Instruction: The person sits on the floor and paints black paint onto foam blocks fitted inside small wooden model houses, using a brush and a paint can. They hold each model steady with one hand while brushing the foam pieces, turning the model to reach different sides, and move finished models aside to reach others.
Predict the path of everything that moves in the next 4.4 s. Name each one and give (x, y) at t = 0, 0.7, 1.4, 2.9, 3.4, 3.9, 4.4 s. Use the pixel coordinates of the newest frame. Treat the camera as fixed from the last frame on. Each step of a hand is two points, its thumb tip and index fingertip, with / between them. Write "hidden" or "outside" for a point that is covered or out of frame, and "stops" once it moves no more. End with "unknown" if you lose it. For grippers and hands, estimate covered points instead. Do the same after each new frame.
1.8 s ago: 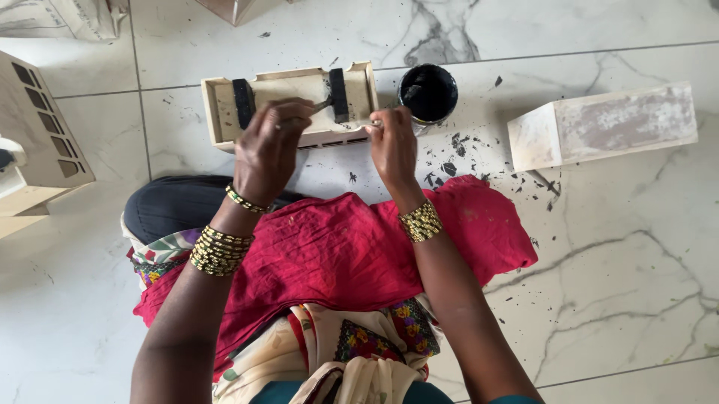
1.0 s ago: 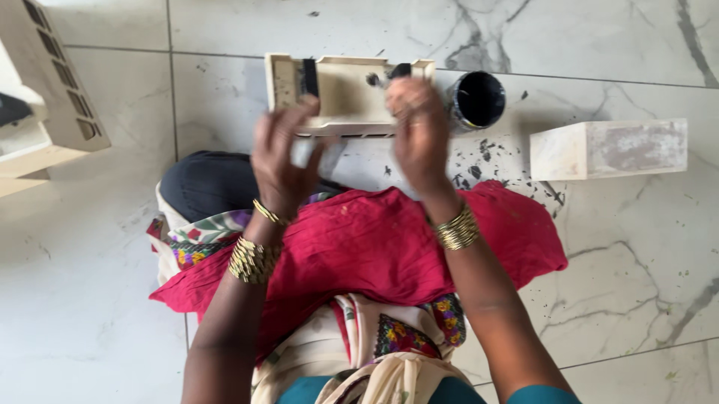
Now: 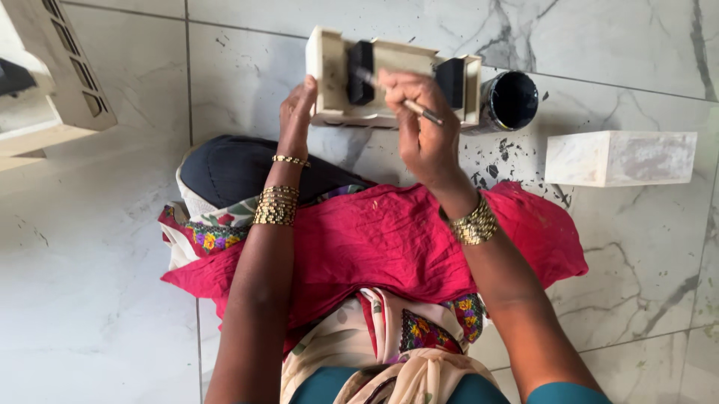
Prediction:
cream wooden model house with two black foam blocks: (391, 72) (391, 81) (395, 83) (357, 96) (368, 93) (372, 91) (378, 89)
thin paintbrush: (399, 97) (398, 92) (470, 60) (416, 131) (507, 88) (495, 106) (443, 91)
left hand: (309, 76)/(322, 86) (336, 95)/(338, 83) (309, 81)/(324, 87) (275, 88)/(276, 80) (289, 82)/(300, 80) (293, 78)/(305, 82) (303, 76)/(311, 84)
right hand: (398, 94)/(394, 93) (404, 92)/(389, 89) (462, 59)/(471, 57) (414, 131)/(417, 129) (502, 89)/(502, 91) (490, 99)/(489, 103) (450, 91)/(441, 90)

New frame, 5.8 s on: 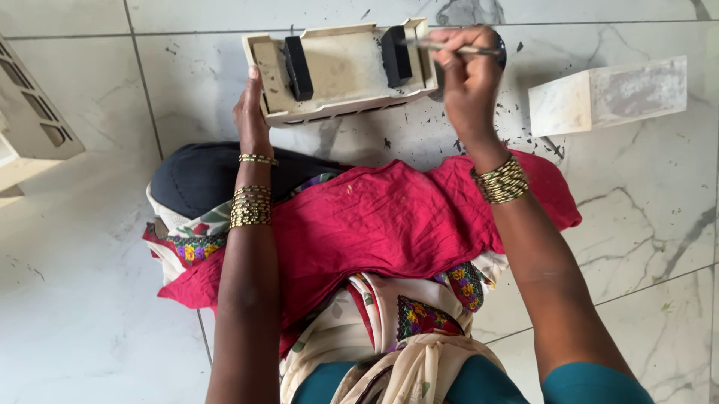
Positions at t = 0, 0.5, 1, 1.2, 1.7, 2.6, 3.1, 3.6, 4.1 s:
cream wooden model house with two black foam blocks: (342, 71) (337, 71) (330, 74) (325, 76) (312, 77) (311, 76) (311, 74) (329, 71) (341, 69)
thin paintbrush: (452, 47) (470, 41) (476, 50) (458, 71) (473, 84) (471, 52) (428, 77) (459, 99) (452, 45)
left hand: (252, 70)/(266, 75) (247, 74)/(259, 75) (237, 80)/(244, 73) (232, 83)/(238, 75) (221, 83)/(231, 72) (217, 84)/(230, 72) (221, 85)/(231, 73) (239, 77)/(244, 70) (252, 71)/(261, 69)
right hand: (445, 43)/(448, 44) (468, 37)/(475, 34) (475, 47)/(483, 45) (455, 70)/(461, 67) (467, 81)/(474, 83) (468, 53)/(473, 53) (431, 76)/(430, 78) (453, 95)/(456, 95) (449, 47)/(447, 50)

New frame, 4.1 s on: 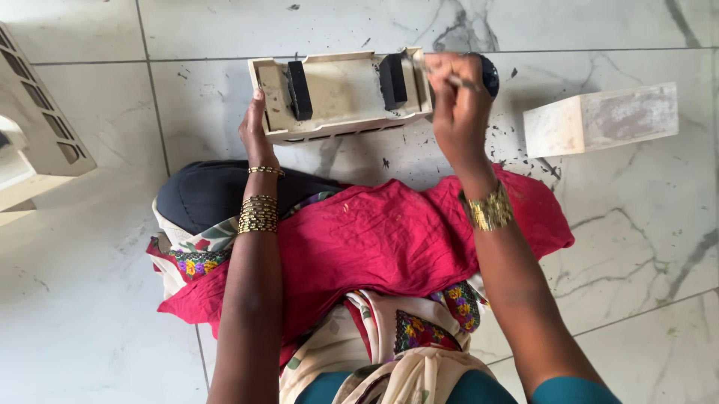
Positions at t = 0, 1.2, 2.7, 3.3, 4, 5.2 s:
cream wooden model house with two black foam blocks: (342, 93) (343, 93) (347, 91) (344, 94) (335, 99) (328, 101)
thin paintbrush: (444, 74) (448, 99) (329, 86) (362, 71) (354, 79) (378, 114)
left hand: (255, 95)/(265, 93) (261, 89)/(271, 91) (257, 88)/(269, 89) (253, 91)/(268, 90) (239, 99)/(253, 93) (226, 105)/(236, 94)
right hand: (440, 76)/(439, 79) (444, 97)/(444, 98) (328, 82)/(325, 89) (362, 73)/(367, 72) (352, 80)/(349, 85) (376, 117)/(381, 116)

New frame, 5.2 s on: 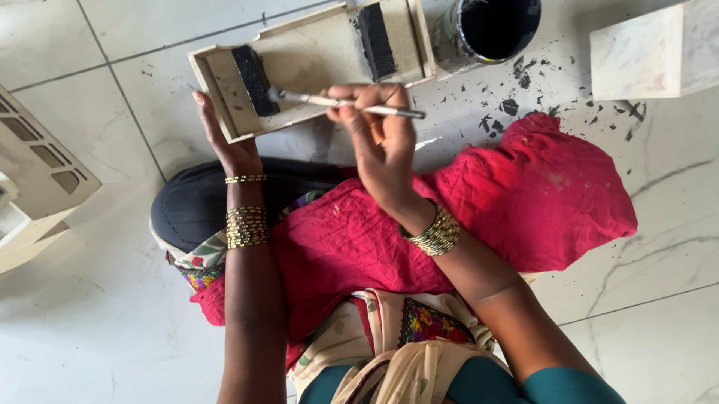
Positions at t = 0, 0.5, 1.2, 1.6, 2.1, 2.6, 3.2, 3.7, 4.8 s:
cream wooden model house with two black foam blocks: (315, 64) (313, 68) (314, 70) (315, 70) (315, 70) (328, 55) (326, 50) (320, 55) (316, 52)
thin paintbrush: (348, 104) (333, 90) (336, 73) (330, 56) (324, 65) (304, 91) (260, 97) (257, 122) (281, 136)
left hand: (194, 102)/(211, 78) (195, 103)/(211, 79) (196, 108)/(205, 86) (196, 106)/(209, 82) (197, 108)/(206, 83) (210, 91)/(229, 66) (245, 76)/(249, 51) (243, 80)/(255, 52) (241, 78)/(260, 53)
right hand: (346, 109)/(353, 106) (337, 87)/(344, 83) (332, 70)/(337, 67) (329, 63)/(334, 60) (328, 69)/(332, 68) (311, 97)/(309, 101) (259, 89)/(248, 99) (268, 106)/(240, 125) (293, 132)/(261, 150)

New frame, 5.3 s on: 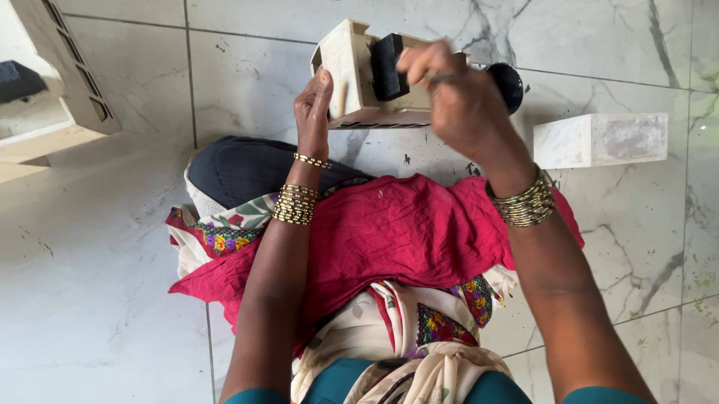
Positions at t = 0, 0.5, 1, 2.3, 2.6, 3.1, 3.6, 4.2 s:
cream wooden model house with two black foam blocks: (385, 76) (385, 76) (385, 76) (371, 88) stops
thin paintbrush: (427, 76) (404, 51) (455, 16) (497, 71) (519, 106) (436, 64) (431, 66) (513, 73)
left hand: (325, 75)/(327, 67) (324, 76)/(330, 66) (318, 73)/(330, 69) (274, 73)/(298, 76) (272, 74)/(301, 77) (275, 76)/(276, 76) (279, 74)/(285, 76) (275, 75)/(284, 73)
right hand: (423, 74)/(419, 76) (417, 44)/(405, 45) (448, 19)/(452, 15) (485, 71)/(490, 69) (505, 105)/(511, 104) (433, 65)/(439, 66) (427, 71)/(433, 71) (508, 73)/(517, 72)

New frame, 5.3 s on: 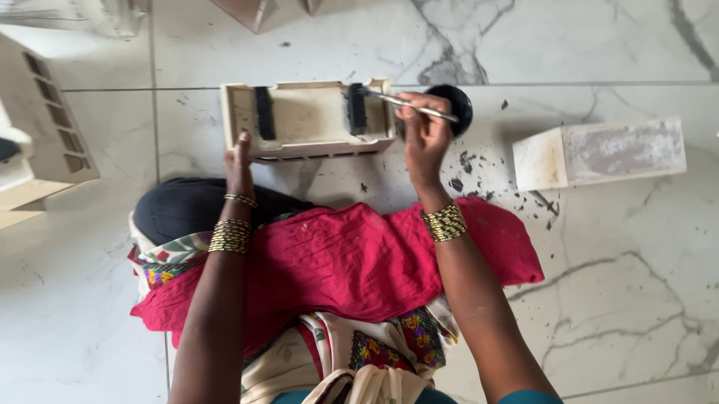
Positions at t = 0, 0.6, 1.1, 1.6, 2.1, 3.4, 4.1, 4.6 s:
cream wooden model house with two black foam blocks: (308, 118) (298, 119) (291, 119) (290, 119) (288, 119) (288, 118) (298, 119) (309, 119)
thin paintbrush: (410, 104) (410, 118) (405, 122) (419, 128) (413, 121) (410, 108) (417, 128) (391, 117)
left hand: (242, 126)/(247, 142) (229, 133)/(236, 140) (225, 133)/(233, 137) (223, 137)/(227, 133) (221, 137)/(225, 131) (220, 134)/(225, 131) (232, 130)/(237, 143) (243, 127)/(244, 149)
right hand: (408, 108)/(413, 104) (405, 115)/(406, 117) (399, 119)/(403, 121) (416, 123)/(419, 124) (414, 115)/(415, 118) (411, 103)/(413, 104) (413, 121)/(419, 119) (385, 113)/(386, 117)

